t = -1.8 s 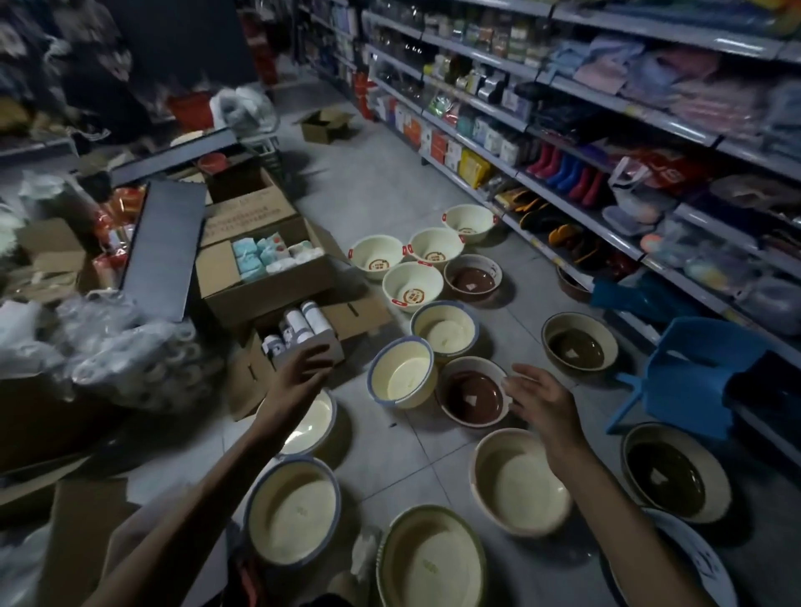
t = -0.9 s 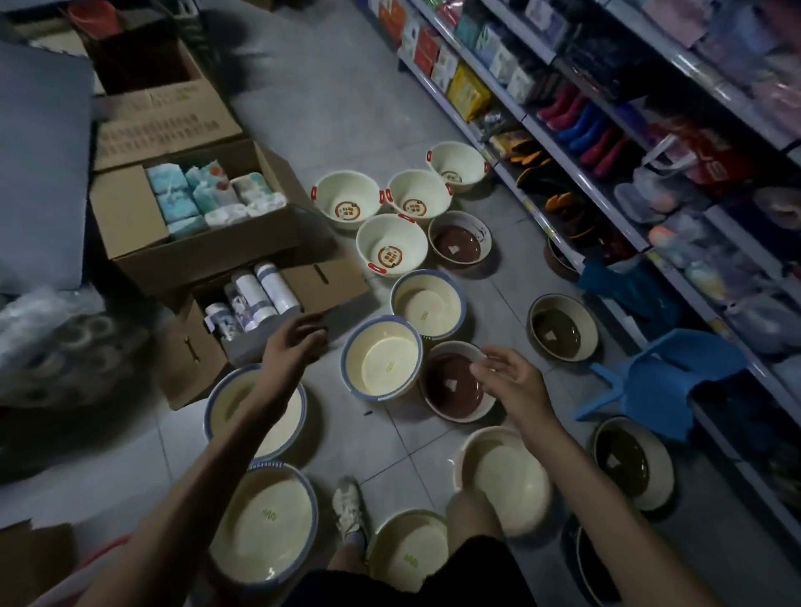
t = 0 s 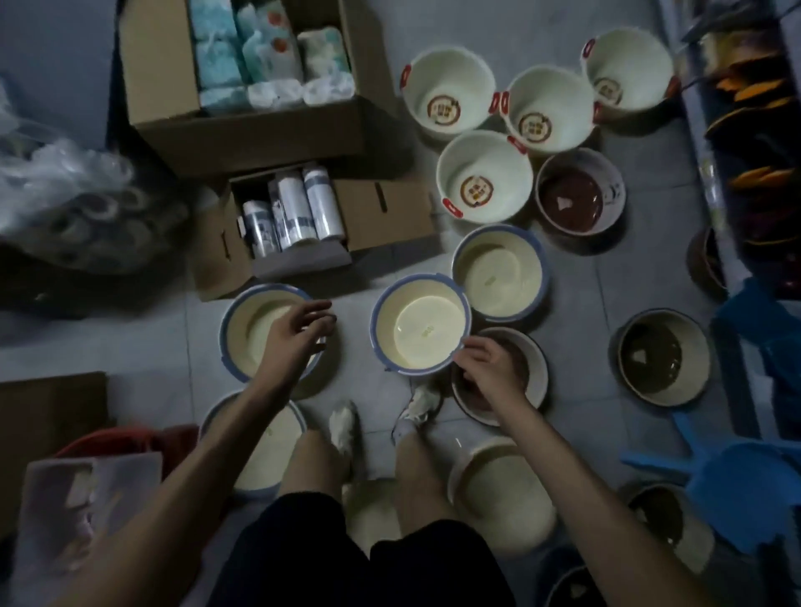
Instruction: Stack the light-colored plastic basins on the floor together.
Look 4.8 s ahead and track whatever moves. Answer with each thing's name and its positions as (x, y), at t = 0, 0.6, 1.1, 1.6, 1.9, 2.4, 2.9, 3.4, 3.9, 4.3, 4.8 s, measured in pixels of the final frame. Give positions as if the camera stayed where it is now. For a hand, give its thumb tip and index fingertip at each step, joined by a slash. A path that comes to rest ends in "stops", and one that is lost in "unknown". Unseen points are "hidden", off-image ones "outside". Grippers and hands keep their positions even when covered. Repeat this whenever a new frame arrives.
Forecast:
cream basin with blue rim and green sticker: (421, 324) (421, 324) (421, 324) (421, 324) (421, 324) (426, 327) (407, 309) (388, 306) (387, 306) (387, 311) (388, 317)
left hand: (329, 318)/(333, 306) (369, 334)/(374, 328) (359, 345)/(364, 343) (379, 340)/(382, 335) (391, 344)/(392, 337) (391, 345)/(376, 340) (361, 316)/(356, 296) (354, 293)/(346, 276) (359, 292)/(349, 276) (375, 288)/(373, 273) (422, 299)/(427, 289)
right hand: (453, 356)/(459, 344) (435, 354)/(441, 350) (427, 346)/(448, 339) (435, 339)/(447, 329) (436, 333)/(446, 317) (447, 306)/(449, 279) (453, 297)/(459, 286) (430, 308)/(433, 306) (432, 304)/(438, 294) (421, 294)/(423, 288) (447, 292)/(453, 289)

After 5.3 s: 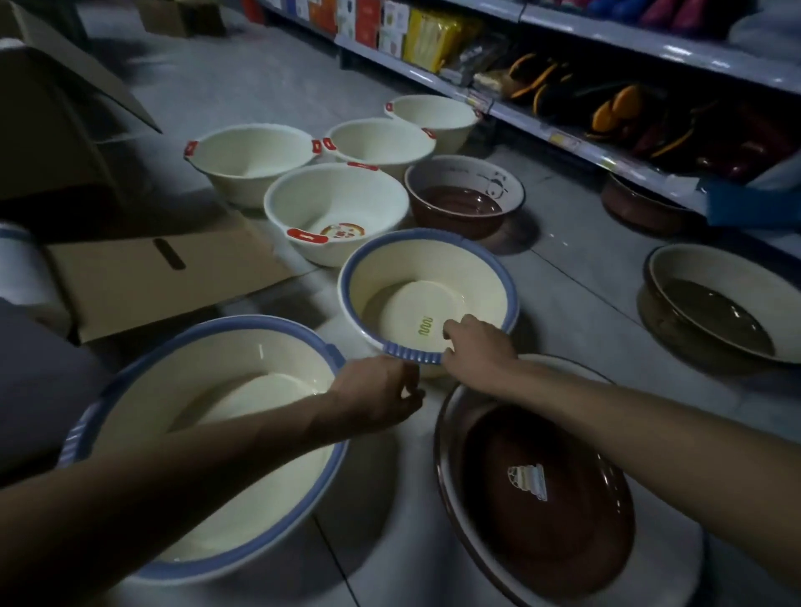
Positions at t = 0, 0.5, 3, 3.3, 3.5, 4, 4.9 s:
cream basin with blue rim and green sticker: (428, 298) (422, 296) hidden (196, 356) (188, 366) (197, 448) (173, 483)
reddish-brown basin with white interior wall: (563, 488) (632, 483) hidden hidden hidden hidden hidden
left hand: (422, 391)/(414, 382) (510, 421)/(505, 417) unknown

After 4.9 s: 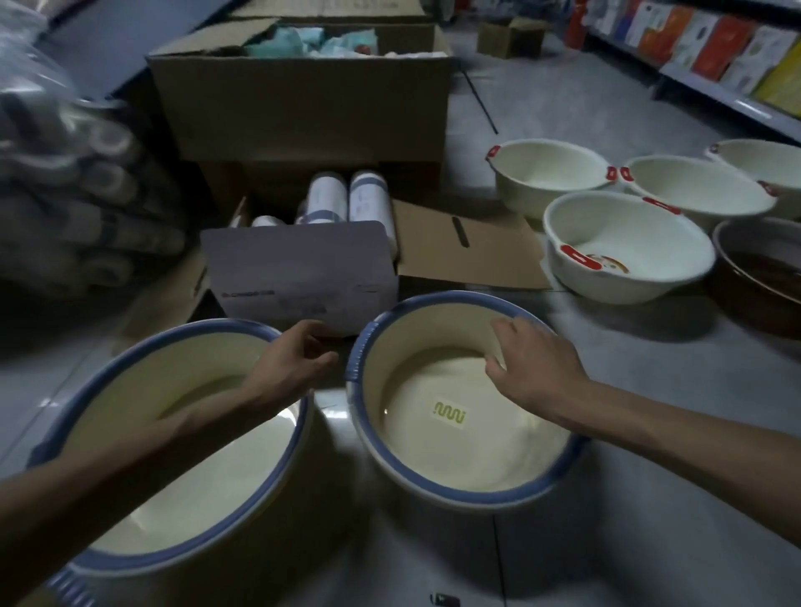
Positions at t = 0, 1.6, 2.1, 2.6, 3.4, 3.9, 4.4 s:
cream basin with blue rim and purple sticker: (173, 444) (245, 335) (373, 315) (494, 296) (473, 388) (473, 402) (477, 407)
right hand: (491, 352)/(497, 335) (369, 252)/(367, 258) unknown

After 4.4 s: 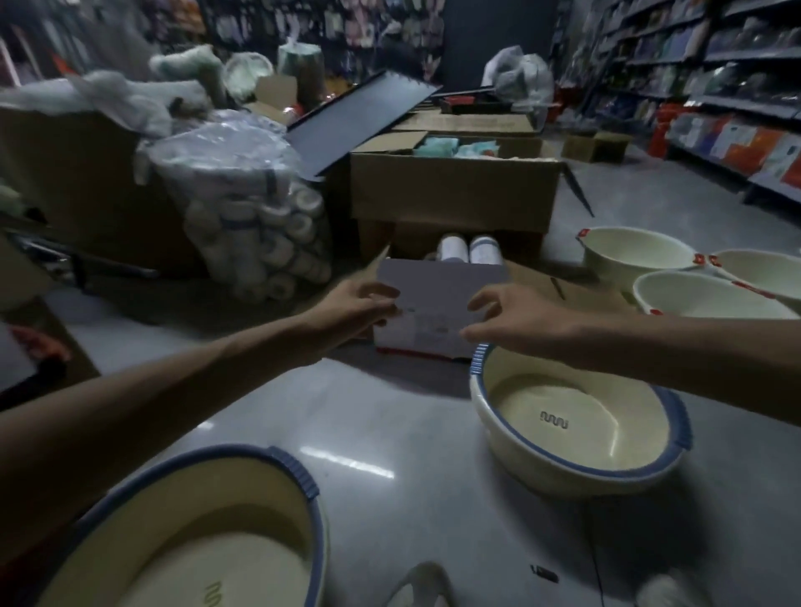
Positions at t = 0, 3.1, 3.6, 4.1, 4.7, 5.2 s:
cream basin with blue rim and green sticker: (188, 538) (597, 257) (603, 272) (593, 332) (568, 406) (557, 406)
left hand: (404, 309)/(404, 294) (490, 199)/(483, 203) (507, 202)/(504, 200) (506, 268)/(504, 271) (497, 339)/(501, 333) (498, 347)/(503, 344)
right hand: (456, 334)/(465, 308) (702, 224)/(717, 235) (735, 238)/(733, 244) (731, 309)/(731, 319) (688, 397)/(700, 403) (677, 403)/(677, 407)

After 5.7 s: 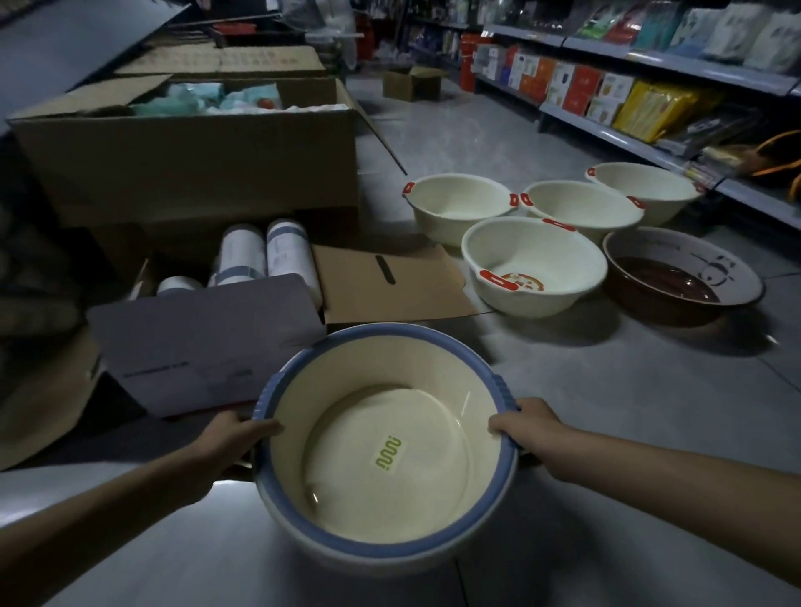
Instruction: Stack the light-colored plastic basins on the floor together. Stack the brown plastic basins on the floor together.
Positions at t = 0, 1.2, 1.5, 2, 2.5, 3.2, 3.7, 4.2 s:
cream basin with blue rim and green sticker: (386, 444) (337, 465) (348, 438) stops
left hand: (285, 432)/(274, 435) (390, 358)/(387, 320) (452, 254)/(442, 227) unknown
right hand: (493, 432)/(494, 425) (472, 382)/(481, 329) (531, 270)/(546, 232) unknown

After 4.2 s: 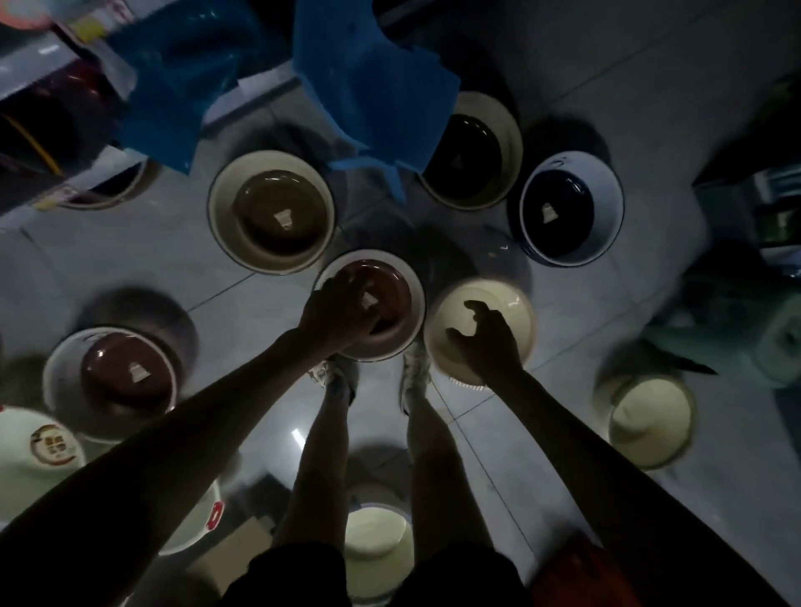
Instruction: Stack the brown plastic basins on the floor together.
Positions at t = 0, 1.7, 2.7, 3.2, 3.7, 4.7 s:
olive-brown panda basin: (469, 151) (463, 206) hidden hidden (283, 286) (281, 207)
left hand: (382, 305)/(367, 274) (431, 250)/(441, 250) unknown
right hand: (447, 329)/(466, 303) (472, 248)/(473, 248) unknown

